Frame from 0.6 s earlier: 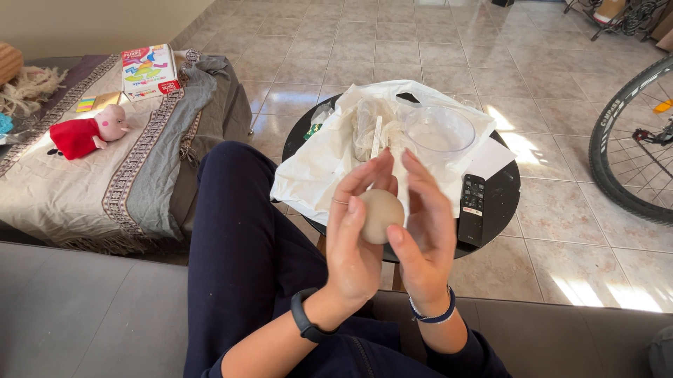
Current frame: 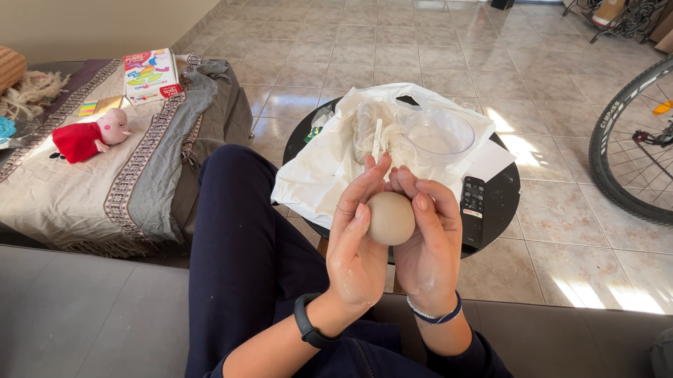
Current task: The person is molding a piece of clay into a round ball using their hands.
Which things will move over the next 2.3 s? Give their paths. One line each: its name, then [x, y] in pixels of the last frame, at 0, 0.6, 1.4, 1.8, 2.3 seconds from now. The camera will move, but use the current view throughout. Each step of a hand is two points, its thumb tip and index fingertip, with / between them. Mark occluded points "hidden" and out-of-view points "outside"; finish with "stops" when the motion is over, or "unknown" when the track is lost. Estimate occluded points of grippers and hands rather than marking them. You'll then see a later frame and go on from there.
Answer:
gray clay ball: [389, 218] [378, 209] [399, 226] [401, 214] [399, 218]
left hand: [363, 209]/[376, 168] [334, 193]/[346, 157] [377, 216]/[370, 165] [352, 200]/[347, 151] [396, 214]/[334, 151]
right hand: [423, 202]/[422, 184] [400, 214]/[408, 167] [435, 198]/[429, 178] [378, 250]/[409, 183] [378, 241]/[452, 189]

